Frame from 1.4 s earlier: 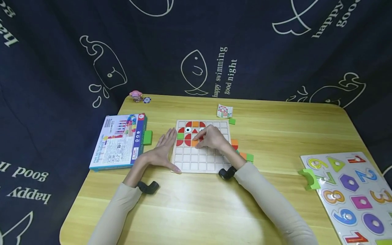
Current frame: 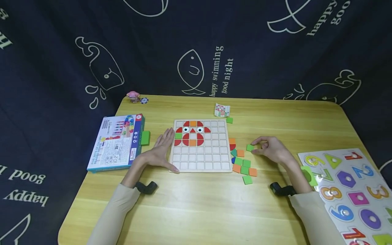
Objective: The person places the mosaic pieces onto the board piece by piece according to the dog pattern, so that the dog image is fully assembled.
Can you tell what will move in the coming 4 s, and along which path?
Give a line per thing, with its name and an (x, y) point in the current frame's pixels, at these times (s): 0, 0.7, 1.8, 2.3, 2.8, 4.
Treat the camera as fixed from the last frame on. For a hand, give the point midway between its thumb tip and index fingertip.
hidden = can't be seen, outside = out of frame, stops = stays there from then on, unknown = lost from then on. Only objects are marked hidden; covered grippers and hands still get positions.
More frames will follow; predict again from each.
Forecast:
green square tile: (250, 148) (232, 145) (200, 150) (194, 150) stops
right hand: (255, 150) (237, 146) (203, 151) (198, 151) (196, 151) (254, 159)

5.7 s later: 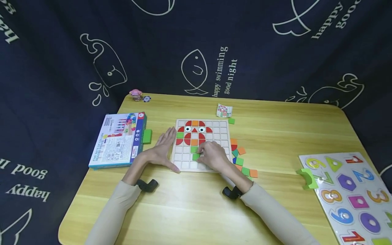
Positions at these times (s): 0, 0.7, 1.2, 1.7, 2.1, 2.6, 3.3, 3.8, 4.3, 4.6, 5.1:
green square tile: (232, 120) (232, 120) (233, 121) (233, 123) (212, 143) (195, 165) stops
orange square tile: (241, 150) (241, 150) (241, 150) (241, 150) (241, 150) (241, 150) (241, 150) (241, 150) (242, 151) (242, 149) (207, 149)
right hand: (200, 158) (197, 158) (236, 121) (237, 124) (217, 145) (198, 167) (196, 167) (239, 149) (246, 153) (246, 151) (211, 151)

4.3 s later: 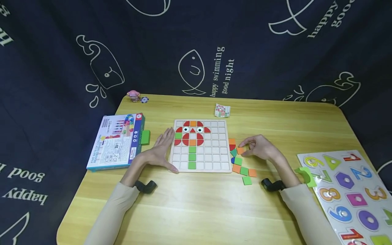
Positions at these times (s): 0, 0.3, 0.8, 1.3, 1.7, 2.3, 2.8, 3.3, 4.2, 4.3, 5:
orange square tile: (240, 150) (240, 148) (205, 150) (200, 150) stops
orange square tile: (232, 142) (232, 142) (232, 142) (232, 142) (232, 142) (232, 141) (236, 138) (238, 136) (207, 149) stops
right hand: (244, 152) (244, 150) (210, 151) (204, 152) (207, 149) (235, 140) (240, 138) (242, 138) (213, 150) (213, 150) (243, 153)

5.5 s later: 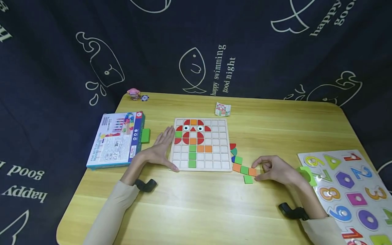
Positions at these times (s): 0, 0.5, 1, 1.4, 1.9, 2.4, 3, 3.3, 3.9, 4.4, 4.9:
orange square tile: (252, 171) (250, 164) (209, 156) (200, 156) stops
orange square tile: (236, 167) (236, 167) (236, 167) (236, 167) (236, 167) (236, 167) (236, 167) (236, 169) (234, 159) (210, 156) (208, 156)
right hand: (257, 174) (255, 165) (214, 156) (205, 157) (204, 157) (216, 153) (240, 170) (241, 172) (237, 161) (213, 158) (211, 157)

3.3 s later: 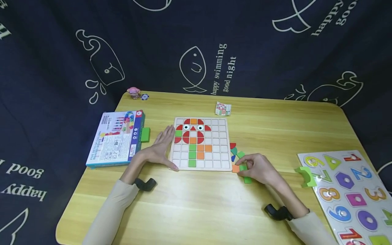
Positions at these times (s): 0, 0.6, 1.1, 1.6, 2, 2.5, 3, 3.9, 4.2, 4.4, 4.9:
orange square tile: (236, 169) (234, 158) (210, 155) stops
teal quarter-circle tile: (234, 151) (234, 151) hidden hidden hidden (234, 151) (238, 146) (227, 144) (217, 147) stops
right hand: (241, 171) (237, 161) (213, 157) (211, 157) (224, 145) (239, 149) (242, 148) (230, 146) (219, 149) stops

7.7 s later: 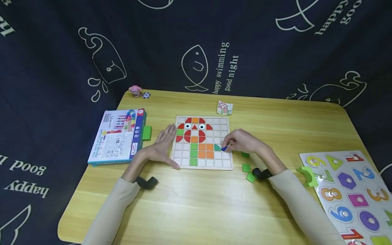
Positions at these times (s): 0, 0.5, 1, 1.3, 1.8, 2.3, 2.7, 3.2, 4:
green square tile: (245, 154) (245, 154) (245, 154) (245, 154) (245, 154) (243, 152) (222, 154) (219, 155) (218, 155)
right hand: (228, 151) (228, 150) (229, 149) (228, 149) (249, 153) (248, 154) (228, 155) (223, 156) (223, 156)

